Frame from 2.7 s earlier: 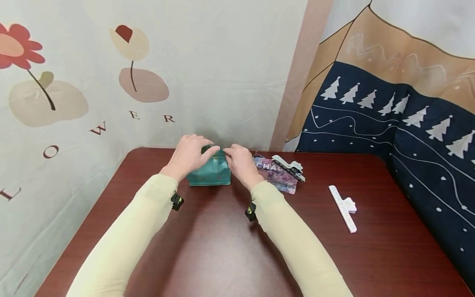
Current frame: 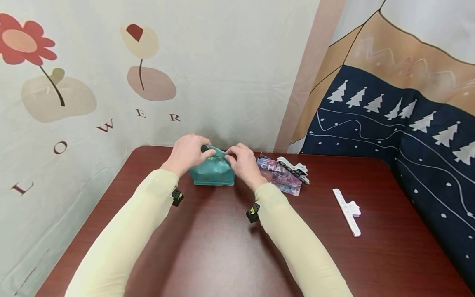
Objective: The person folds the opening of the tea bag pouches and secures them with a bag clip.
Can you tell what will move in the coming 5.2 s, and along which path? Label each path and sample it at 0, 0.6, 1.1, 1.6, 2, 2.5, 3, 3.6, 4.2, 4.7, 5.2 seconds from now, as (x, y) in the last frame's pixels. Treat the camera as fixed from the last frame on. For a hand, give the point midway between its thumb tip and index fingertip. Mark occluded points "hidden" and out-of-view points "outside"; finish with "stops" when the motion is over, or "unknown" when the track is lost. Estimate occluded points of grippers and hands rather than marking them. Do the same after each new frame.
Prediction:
right hand: (219, 156) (219, 156) (222, 156) (225, 157) (230, 160) (240, 164) (252, 170) (271, 175) (293, 180) (305, 182) (317, 185)

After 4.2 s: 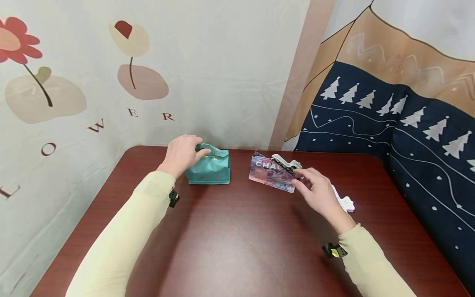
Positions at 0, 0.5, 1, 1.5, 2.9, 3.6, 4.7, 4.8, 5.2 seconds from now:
lilac bag clip: (344, 204) (344, 204) (344, 204) (344, 204) (344, 204) (336, 205) (331, 202) (331, 202) (327, 199)
right hand: (288, 177) (300, 179) (311, 181) (319, 185) (337, 195) (342, 199) (342, 202) (340, 203) (336, 198)

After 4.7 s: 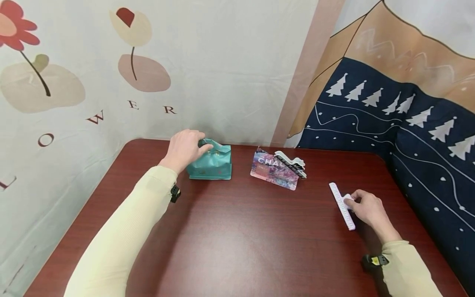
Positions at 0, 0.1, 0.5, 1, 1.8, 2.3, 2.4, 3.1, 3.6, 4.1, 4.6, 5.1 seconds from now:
lilac bag clip: (344, 205) (344, 205) (341, 202) (337, 197) (325, 190) (315, 183) (314, 181) (300, 173) (290, 169) (281, 165) (270, 160) (258, 158)
right hand: (344, 201) (343, 202) (338, 197) (334, 189) (321, 187) (313, 179) (311, 179) (296, 171) (287, 167) (275, 162) (263, 157) (252, 155)

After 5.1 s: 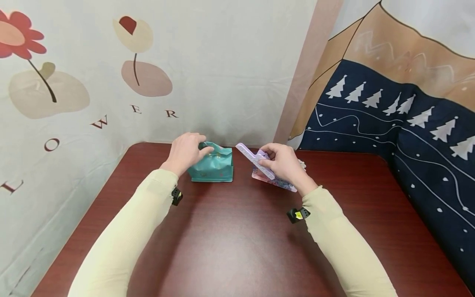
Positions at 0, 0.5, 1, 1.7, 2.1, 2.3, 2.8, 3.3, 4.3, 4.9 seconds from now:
lilac bag clip: (257, 160) (249, 157) (242, 154) (235, 152) (232, 149) (231, 148) (231, 148) (230, 149) (226, 149) (226, 149)
right hand: (253, 157) (245, 155) (237, 153) (231, 152) (227, 149) (227, 148) (226, 148) (225, 149) stops

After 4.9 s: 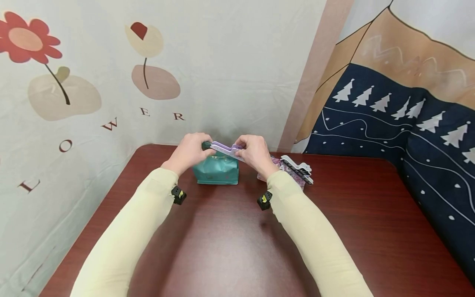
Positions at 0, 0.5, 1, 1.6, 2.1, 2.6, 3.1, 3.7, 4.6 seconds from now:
lilac bag clip: (232, 151) (232, 151) (229, 149) (226, 149) (223, 147) stops
left hand: (207, 149) (202, 147) (203, 147) (201, 147) (200, 148) (200, 147) (201, 146) (199, 149) (195, 146)
right hand: (228, 150) (227, 150) (224, 149) (222, 148) (219, 147) (219, 146) (218, 146) (218, 148) (235, 154)

